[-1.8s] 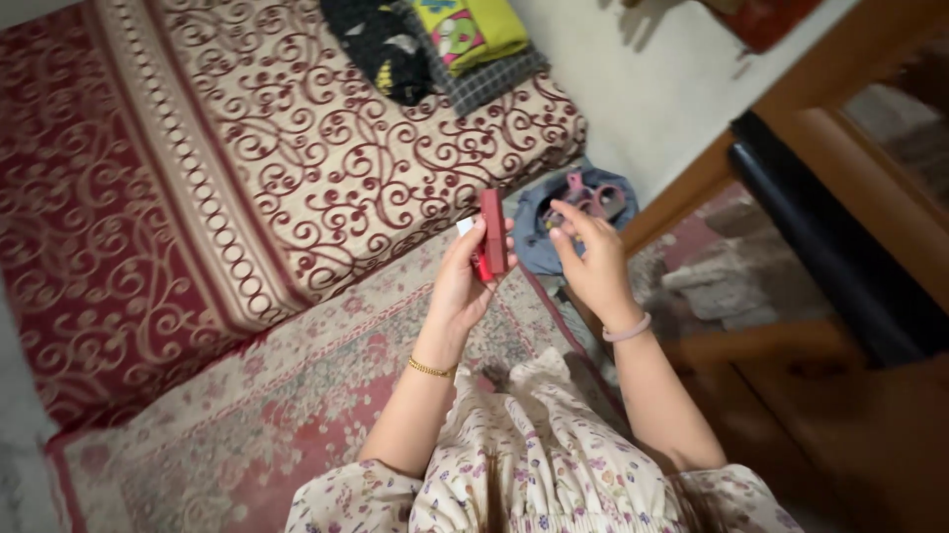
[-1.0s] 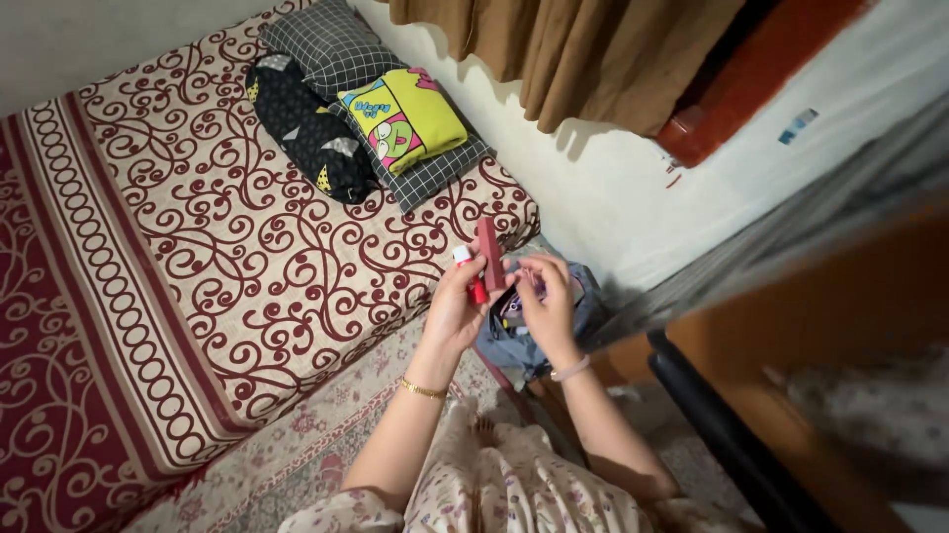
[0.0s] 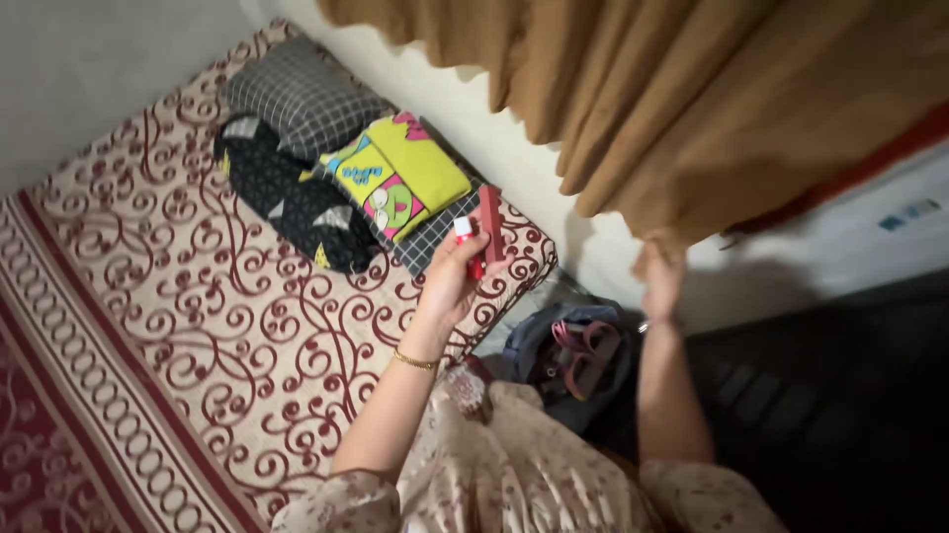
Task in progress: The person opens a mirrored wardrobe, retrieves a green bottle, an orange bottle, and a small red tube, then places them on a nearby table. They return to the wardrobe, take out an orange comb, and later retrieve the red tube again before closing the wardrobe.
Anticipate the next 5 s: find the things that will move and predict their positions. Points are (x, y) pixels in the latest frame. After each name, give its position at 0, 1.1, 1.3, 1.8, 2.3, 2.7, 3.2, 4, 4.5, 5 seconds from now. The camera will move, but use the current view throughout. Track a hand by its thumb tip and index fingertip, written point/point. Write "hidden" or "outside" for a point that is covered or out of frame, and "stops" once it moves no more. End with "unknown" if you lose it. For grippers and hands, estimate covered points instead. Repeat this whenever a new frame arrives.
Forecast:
maroon lipstick tube: (491, 224) (478, 198) (484, 182) (497, 201) (513, 210) (514, 200) (514, 188) (511, 189) (513, 185) (485, 195)
red Nivea lip balm with white cap: (470, 246) (446, 227) (463, 223) (470, 228) (480, 234) (490, 230) (485, 225) (478, 230) (474, 226) (457, 229)
brown curtain: (667, 104) (618, 61) (633, 68) (642, 91) (628, 93) (622, 64) (608, 61) (621, 101) (603, 98) (589, 115)
left hand: (482, 239)/(489, 212) (473, 223)/(477, 211) (480, 211)/(486, 190) (491, 220)/(494, 192) (499, 224)/(506, 198) (511, 225)/(514, 200) (506, 219)/(508, 195) (503, 215)/(509, 194) (499, 215)/(506, 203) (478, 213)/(486, 195)
right hand: (643, 242)/(649, 236) (544, 157)/(534, 143) (505, 210)/(496, 188) (539, 190)/(523, 169) (534, 171)/(519, 168) (524, 177)/(514, 180) (529, 183)/(512, 174) (522, 203)/(517, 189) (521, 209)/(520, 188) (543, 181)/(528, 167)

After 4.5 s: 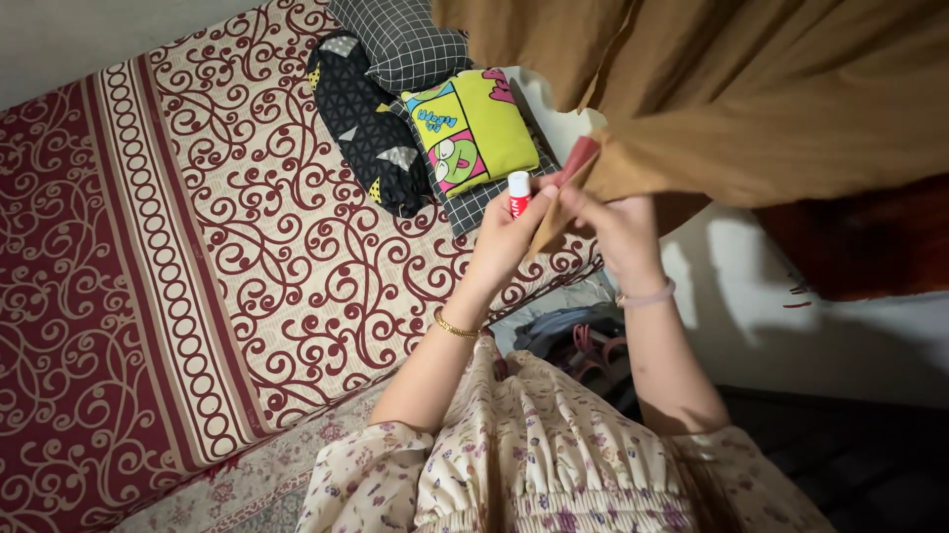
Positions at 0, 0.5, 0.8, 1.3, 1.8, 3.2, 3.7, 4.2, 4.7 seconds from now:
maroon lipstick tube: (574, 166) (540, 168) (524, 152) (484, 152) (490, 155) (451, 188) (477, 226) (486, 348) outside
red Nivea lip balm with white cap: (519, 197) (500, 195) (502, 193) (488, 181) (500, 180) (482, 226) (512, 258) (530, 384) outside
brown curtain: (704, 92) (680, 109) (650, 107) (664, 129) (649, 117) (675, 106) (650, 146) stops
left hand: (549, 193)/(560, 183) (526, 184)/(542, 168) (528, 181)/(530, 170) (504, 164)/(504, 148) (510, 175)/(508, 147) (470, 205)/(480, 189) (503, 244)/(508, 227) (514, 374)/(529, 345) outside
right hand: (573, 193)/(580, 171) (607, 171)/(597, 151) (552, 217)/(563, 188) (590, 195)/(588, 175) (528, 195)/(534, 174) (502, 186)/(514, 170) (553, 262)/(582, 239) (518, 404)/(541, 366) outside

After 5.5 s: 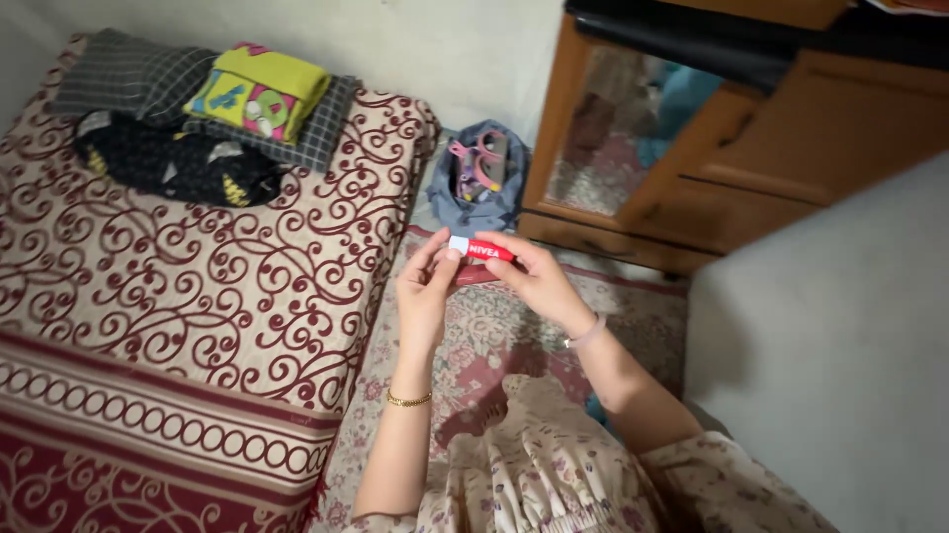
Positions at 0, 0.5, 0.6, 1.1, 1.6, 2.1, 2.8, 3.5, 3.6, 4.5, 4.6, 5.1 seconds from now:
maroon lipstick tube: (473, 274) (600, 238) (634, 220) (859, 114) (875, 5) outside hidden hidden hidden hidden hidden hidden
red Nivea lip balm with white cap: (482, 249) (605, 215) (642, 199) (896, 97) outside hidden hidden hidden hidden hidden hidden hidden
left hand: (452, 253)/(450, 229) (575, 212)/(580, 197) (611, 192)/(616, 176) (827, 73)/(848, 23) (781, 71)/(805, 26) (765, 119)/(796, 71) (625, 195)/(621, 171) (482, 305)/(479, 297) (465, 325)/(461, 316) (353, 324)/(342, 329) (341, 317)/(331, 322) (289, 355)/(268, 360)
right hand: (491, 263)/(479, 238) (621, 233)/(615, 203) (659, 216)/(653, 188) (910, 118)/(916, 96) (917, 6)/outside outside outside (613, 142)/(606, 141) (574, 168)/(568, 166) (376, 191)/(375, 189) (366, 189)/(364, 187) (277, 234)/(276, 233)

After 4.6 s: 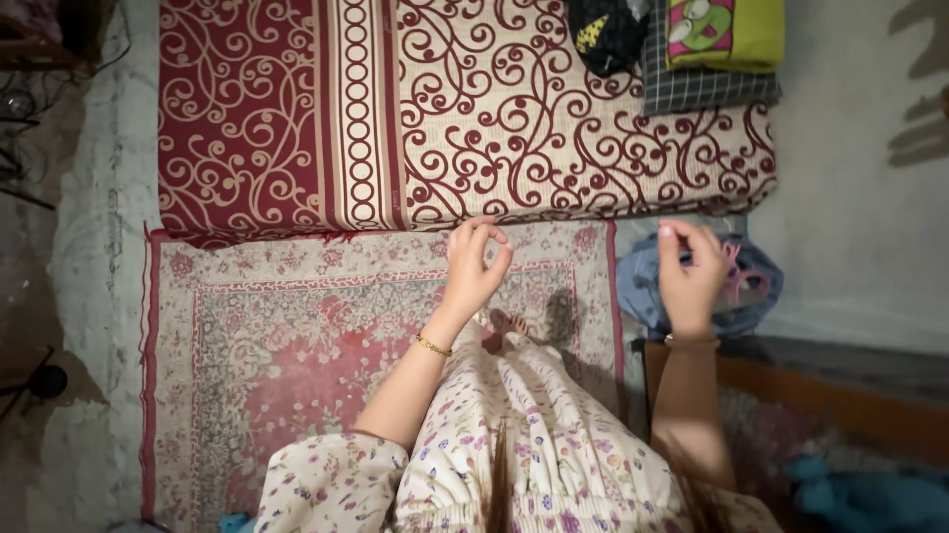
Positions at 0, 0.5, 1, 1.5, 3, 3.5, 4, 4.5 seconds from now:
left hand: (507, 250)/(499, 241) (452, 209)/(441, 192) (357, 151)/(325, 124) (327, 152)/(292, 132) (324, 128)/(293, 97) (371, 162)/(351, 139) (371, 147)/(353, 135) (342, 84)/(326, 75)
right hand: (665, 229)/(666, 224) (574, 146)/(574, 143) (449, 83)/(441, 78) (401, 80)/(398, 77) (381, 102)/(380, 70) (411, 145)/(408, 121) (382, 131)/(383, 112) (383, 134)/(384, 115)

